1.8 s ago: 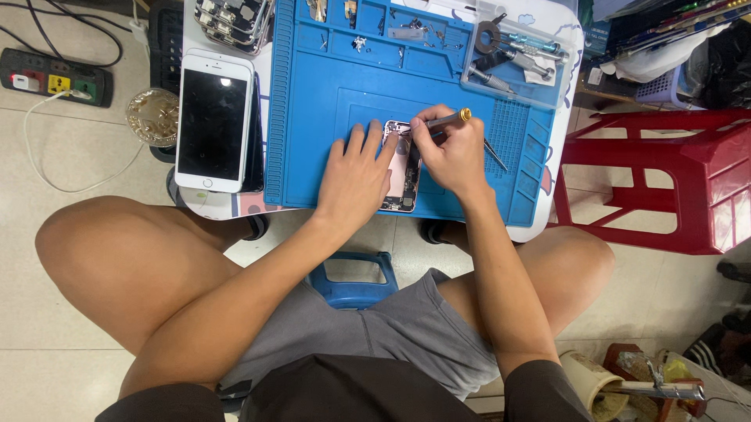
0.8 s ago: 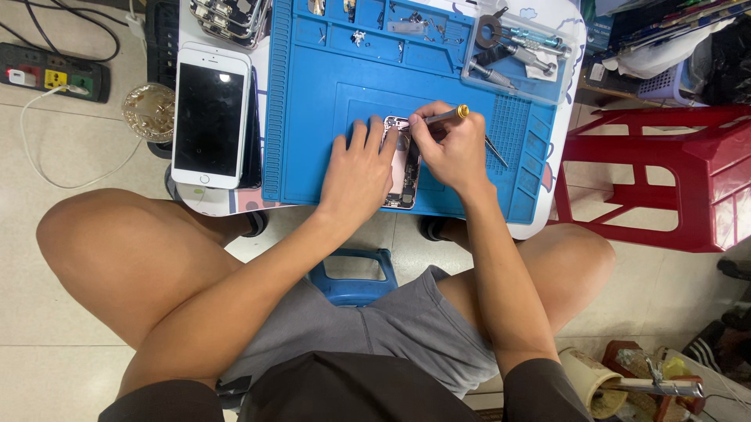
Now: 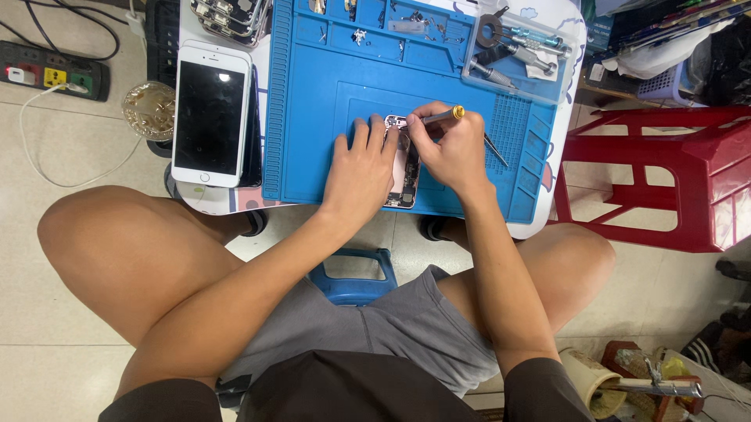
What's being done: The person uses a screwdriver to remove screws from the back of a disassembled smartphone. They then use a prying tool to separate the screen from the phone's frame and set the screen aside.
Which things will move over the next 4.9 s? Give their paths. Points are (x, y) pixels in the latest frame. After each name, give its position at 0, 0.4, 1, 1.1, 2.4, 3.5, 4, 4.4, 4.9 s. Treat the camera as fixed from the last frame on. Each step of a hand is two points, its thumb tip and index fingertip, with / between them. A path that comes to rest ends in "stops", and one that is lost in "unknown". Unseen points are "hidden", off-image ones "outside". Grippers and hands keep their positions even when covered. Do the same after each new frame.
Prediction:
silver precision screwdriver with gold cap: (433, 118) (428, 117) (425, 113) (423, 114) (421, 109) (429, 114) (450, 114) (471, 131) (467, 117)
right hand: (412, 114)/(412, 124) (409, 116)/(408, 123) (403, 121)/(443, 67) (404, 119)/(434, 78) (420, 100)/(413, 94) (419, 106)/(419, 96) (435, 102)/(442, 90) (460, 119)/(471, 118) (450, 109)/(449, 119)

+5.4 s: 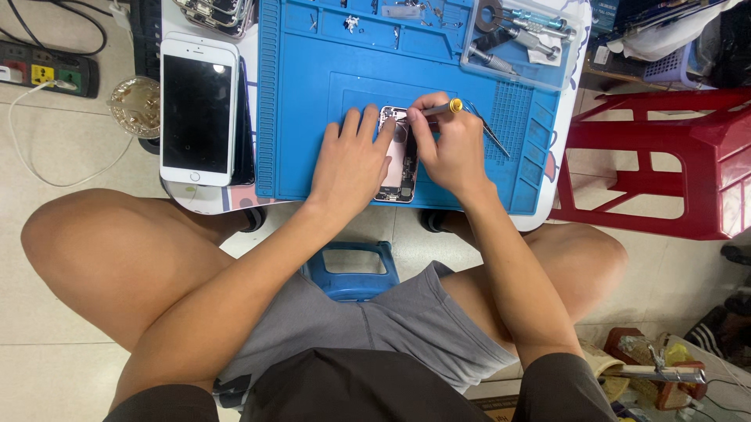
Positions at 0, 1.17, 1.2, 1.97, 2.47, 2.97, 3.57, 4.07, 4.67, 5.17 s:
silver precision screwdriver with gold cap: (431, 111) (442, 105) (442, 105) (442, 102) (441, 100) (440, 98) (439, 99) (428, 97) (426, 96) (434, 95)
right hand: (413, 110)/(416, 115) (424, 100)/(423, 108) (425, 100)/(424, 107) (426, 96)/(421, 100) (425, 96)/(420, 101) (424, 94)/(420, 98) (423, 94)/(419, 97) (411, 93)/(405, 99) (409, 92)/(402, 101) (416, 90)/(409, 96)

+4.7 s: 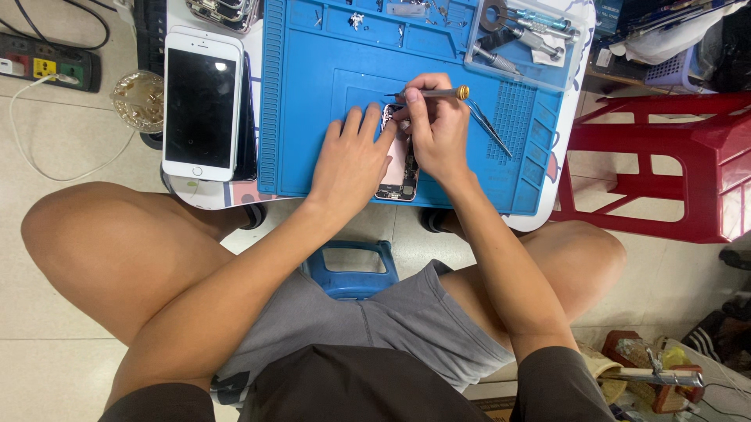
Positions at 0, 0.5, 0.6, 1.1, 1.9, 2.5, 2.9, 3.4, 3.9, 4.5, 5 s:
silver precision screwdriver with gold cap: (429, 94) (438, 93) (441, 92) (444, 91) (433, 92) (448, 86) (480, 97) (518, 121) (497, 118) (483, 115) (477, 115)
left hand: (387, 153)/(389, 122) (387, 155)/(390, 120) (387, 155)/(390, 120) (389, 156)/(393, 115) (390, 157)/(392, 114) (390, 156)/(393, 115) (388, 139)/(390, 122) (394, 118)/(392, 118) (397, 112)/(397, 113) (397, 113)/(402, 108) (399, 114)/(397, 115)
right hand: (412, 89)/(405, 99) (420, 87)/(413, 94) (424, 86)/(417, 90) (429, 86)/(425, 89) (415, 88)/(409, 97) (432, 80)/(427, 84) (465, 89)/(458, 90) (506, 112)/(495, 114) (480, 110)/(474, 111) (465, 109)/(460, 110) (457, 109)/(453, 110)

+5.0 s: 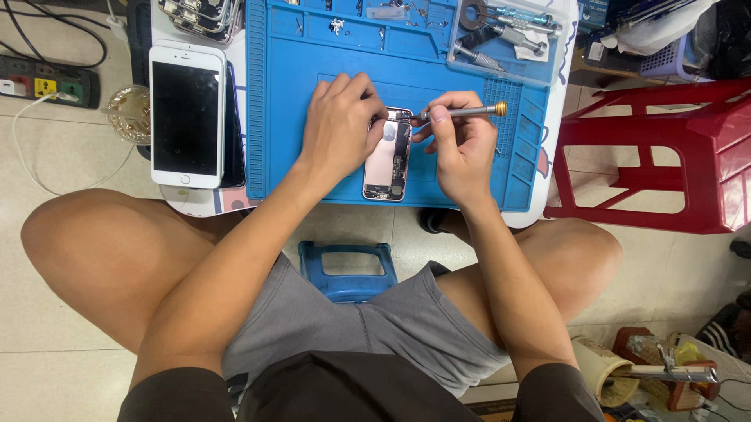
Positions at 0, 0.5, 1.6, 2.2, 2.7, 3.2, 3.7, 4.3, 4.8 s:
silver precision screwdriver with gold cap: (456, 113) (453, 110) (454, 107) (467, 105) (465, 108) (464, 109) (461, 108) (463, 109) (467, 101)
tiny metal phone bracket: (390, 115) (389, 114) (385, 113) (409, 113) (409, 115) (408, 115) (406, 112) (406, 114) (398, 115)
left hand: (383, 115)/(381, 116) (385, 115)/(382, 116) (383, 120)/(385, 104) (406, 122)/(409, 113) (404, 121)/(406, 114) (404, 121)/(403, 114) (401, 121)/(401, 113) (403, 121)/(403, 114) (394, 124)/(394, 109)
right hand: (436, 108)/(433, 109) (433, 106)/(430, 105) (435, 102)/(433, 101) (461, 95)/(448, 102) (457, 100)/(444, 105) (455, 100)/(444, 105) (454, 100)/(443, 104) (456, 100)/(444, 104) (458, 91)/(447, 98)

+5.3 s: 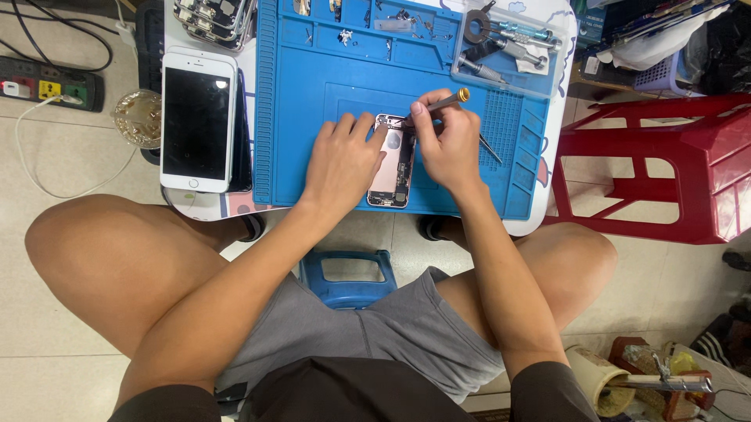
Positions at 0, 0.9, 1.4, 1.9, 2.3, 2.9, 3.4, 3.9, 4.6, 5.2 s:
silver precision screwdriver with gold cap: (435, 107) (428, 106) (426, 108) (425, 109) (422, 109) (419, 111) (412, 117) (411, 117) (409, 123) (403, 115)
right hand: (420, 102)/(416, 113) (413, 102)/(410, 114) (410, 103)/(408, 116) (411, 103)/(409, 115) (408, 105)/(409, 118) (404, 107)/(406, 117) (394, 114)/(396, 111) (391, 116)/(415, 91) (397, 113)/(412, 120) (405, 93)/(394, 93)

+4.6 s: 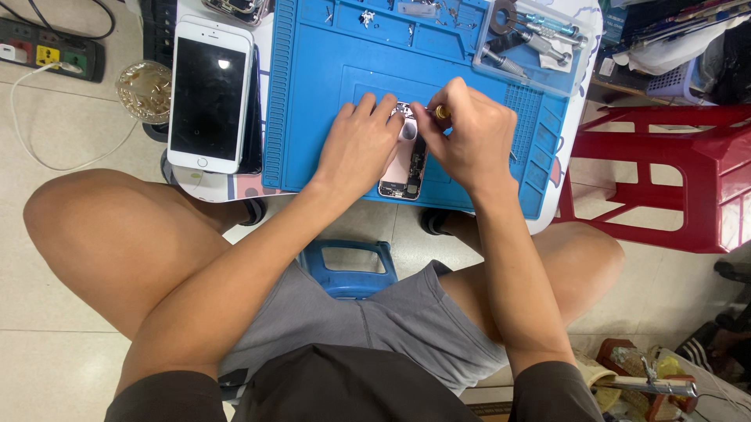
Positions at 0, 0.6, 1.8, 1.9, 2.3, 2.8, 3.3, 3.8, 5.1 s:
right hand: (419, 101)/(435, 110) (430, 80)/(420, 80) (426, 88)/(428, 81) (425, 92)/(425, 84) (435, 102)/(423, 90) (428, 104)/(427, 93) (428, 96)/(430, 91) (432, 90)/(429, 88) (429, 92)/(426, 82)

